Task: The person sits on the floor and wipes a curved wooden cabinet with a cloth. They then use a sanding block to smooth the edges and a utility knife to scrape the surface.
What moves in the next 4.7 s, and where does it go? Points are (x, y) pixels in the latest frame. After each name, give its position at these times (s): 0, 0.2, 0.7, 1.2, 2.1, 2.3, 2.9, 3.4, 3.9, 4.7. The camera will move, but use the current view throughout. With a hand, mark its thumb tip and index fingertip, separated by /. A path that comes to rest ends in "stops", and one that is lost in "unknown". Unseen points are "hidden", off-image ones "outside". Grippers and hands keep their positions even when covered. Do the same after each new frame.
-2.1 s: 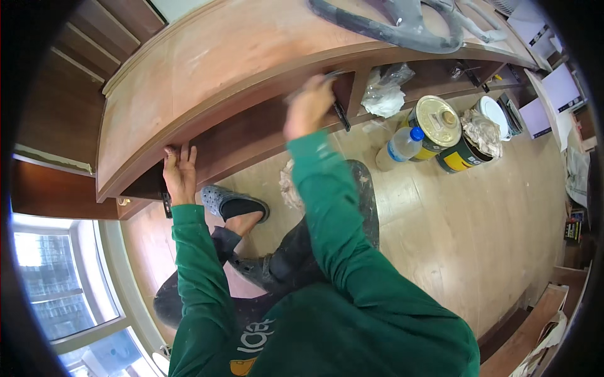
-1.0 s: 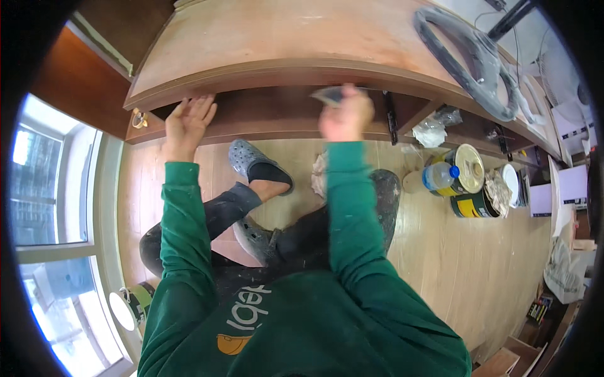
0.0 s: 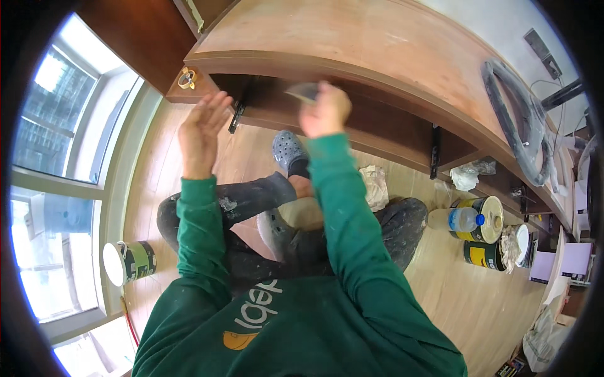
dark sanding block: (306, 91) (285, 109) (272, 108) (275, 114) (281, 129) (275, 113) (290, 102) (245, 112) (233, 120) (255, 110)
crumpled whitish cloth: (373, 188) (373, 188) (365, 191) (364, 189) (373, 184) (366, 186) (354, 141) (272, 100) (294, 106) (400, 135)
left hand: (199, 105)/(211, 94) (244, 123)/(247, 117) (266, 118)/(267, 113) (223, 69)/(227, 68) (278, 119)/(284, 112) (277, 105)/(280, 98) (301, 80)/(297, 91) (240, 94)/(244, 97) (228, 105)/(232, 104) (255, 93)/(257, 92)
right hand: (324, 85)/(323, 84) (283, 109)/(283, 102) (355, 184)/(368, 163) (352, 202)/(371, 173) (377, 171)/(372, 174) (367, 172)/(365, 171) (357, 125)/(356, 123) (280, 75)/(283, 81) (304, 85)/(305, 89) (428, 123)/(421, 120)

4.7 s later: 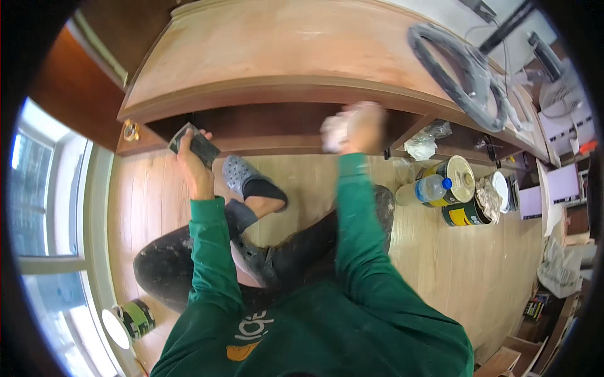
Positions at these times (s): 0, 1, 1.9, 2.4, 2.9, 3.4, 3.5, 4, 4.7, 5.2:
dark sanding block: (194, 146) (243, 196) (331, 180) (223, 199) (203, 193) (210, 174) (178, 191) (195, 207) (229, 218) (229, 219)
crumpled whitish cloth: (342, 128) (359, 155) (368, 149) (401, 119) (411, 120) (341, 112) (368, 114) (322, 156) (349, 189) (349, 189)
left hand: (189, 130)/(192, 128) (242, 172)/(247, 174) (332, 184)/(335, 168) (239, 197)/(232, 191) (223, 193)/(216, 186) (225, 179)/(221, 171) (194, 189)/(191, 183) (184, 194)/(197, 185) (219, 202)/(231, 201) (220, 203)/(232, 202)
right hand: (368, 108)/(360, 107) (351, 128)/(344, 129) (343, 154)/(334, 148) (375, 106)/(378, 107) (394, 109)/(400, 112) (313, 112)/(315, 113) (345, 108)/(347, 110) (304, 157)/(310, 150) (352, 106)/(347, 106) (358, 108)/(352, 108)

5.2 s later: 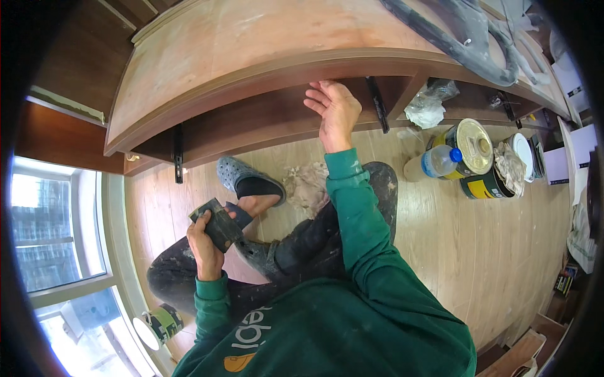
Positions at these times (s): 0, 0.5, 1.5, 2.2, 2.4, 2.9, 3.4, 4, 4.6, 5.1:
dark sanding block: (217, 224) (224, 225) (330, 134) (365, 143) (352, 144) (358, 142) (369, 93) (355, 90) (332, 170) (329, 167)
left hand: (205, 211)/(218, 207) (213, 212)/(225, 207) (305, 106)/(316, 113) (333, 81)/(335, 82) (329, 80)/(333, 79) (336, 81)/(339, 82) (294, 93)/(291, 85) (271, 88)/(266, 82) (293, 73)/(294, 67) (308, 57)/(311, 55)
right hand: (327, 82)/(322, 83) (328, 82)/(327, 81) (320, 135)/(320, 126) (362, 142)/(357, 141) (350, 142)/(345, 142) (354, 136)/(350, 139) (360, 83)/(358, 82) (338, 78)/(336, 78) (343, 189)/(360, 168) (383, 327)/(407, 326)

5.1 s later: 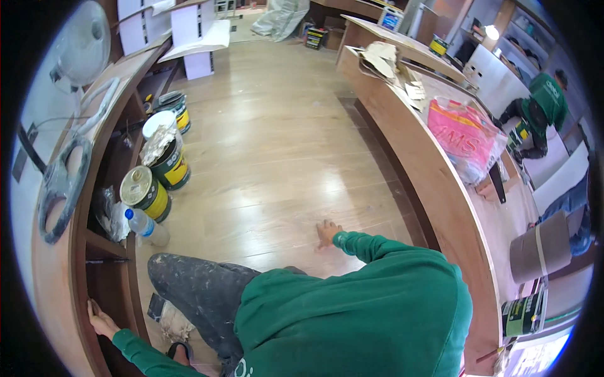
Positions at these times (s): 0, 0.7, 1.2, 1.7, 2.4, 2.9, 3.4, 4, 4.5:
pink plastic tool bag: (465, 139) (465, 139) (465, 139) (465, 141) (447, 149) (455, 147) (455, 141) (464, 128) (464, 128)
right hand: (316, 248)/(317, 222) (317, 255)/(314, 225) (314, 249)/(313, 226) (477, 131)/(490, 124) (449, 182)/(446, 172) (450, 184)/(451, 174) (452, 155)/(452, 147) (428, 98)/(437, 81) (393, 54)/(397, 53)

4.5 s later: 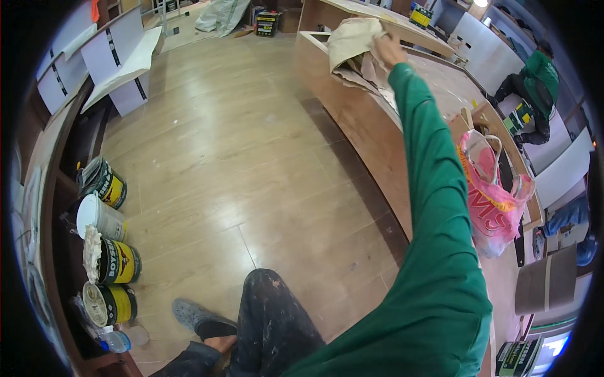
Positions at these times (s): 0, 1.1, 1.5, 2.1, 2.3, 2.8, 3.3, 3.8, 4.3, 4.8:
pink plastic tool bag: (493, 196) (493, 196) (493, 196) (480, 186) (467, 184) (460, 206) (473, 196) (466, 177) (494, 209) (495, 221)
large crumpled beige paper sheet: (357, 49) (398, 59) (387, 85) stops
left hand: (236, 344)/(241, 338) (234, 339)/(239, 339) (226, 339)/(229, 333) (227, 329)/(227, 323) (226, 326)/(226, 321) (231, 333)/(230, 329) (232, 334)/(232, 328) (227, 332)/(227, 327) (234, 335)/(233, 330) (228, 335)/(229, 327)
right hand: (367, 38)/(372, 36) (446, 74)/(451, 73) (393, 152)/(398, 142) (490, 202)/(519, 201) (463, 205)/(469, 199) (461, 245)/(475, 241) (479, 238)/(500, 235) (449, 189)/(470, 173) (514, 219)/(515, 216) (502, 250)/(510, 221)

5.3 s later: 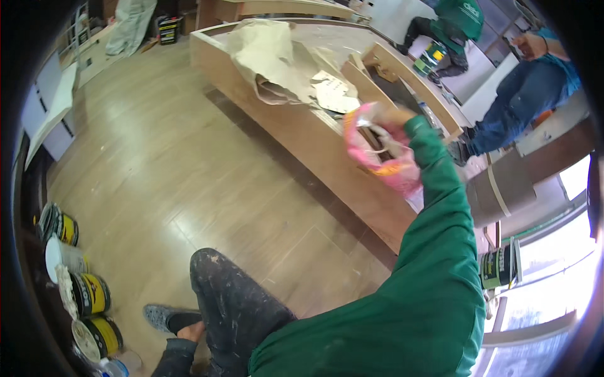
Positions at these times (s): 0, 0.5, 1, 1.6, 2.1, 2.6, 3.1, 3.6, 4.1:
large crumpled beige paper sheet: (269, 58) (269, 58) (269, 58) (269, 58) (268, 54) (262, 44) (254, 34) (246, 42) (244, 42)
right hand: (372, 112)/(373, 106) (394, 146)/(401, 125) (414, 97)/(413, 92) (324, 105)/(333, 74) (291, 108)/(299, 77) (255, 105)/(272, 87) (221, 68)/(228, 52) (216, 78)/(219, 62) (218, 69)/(221, 59)

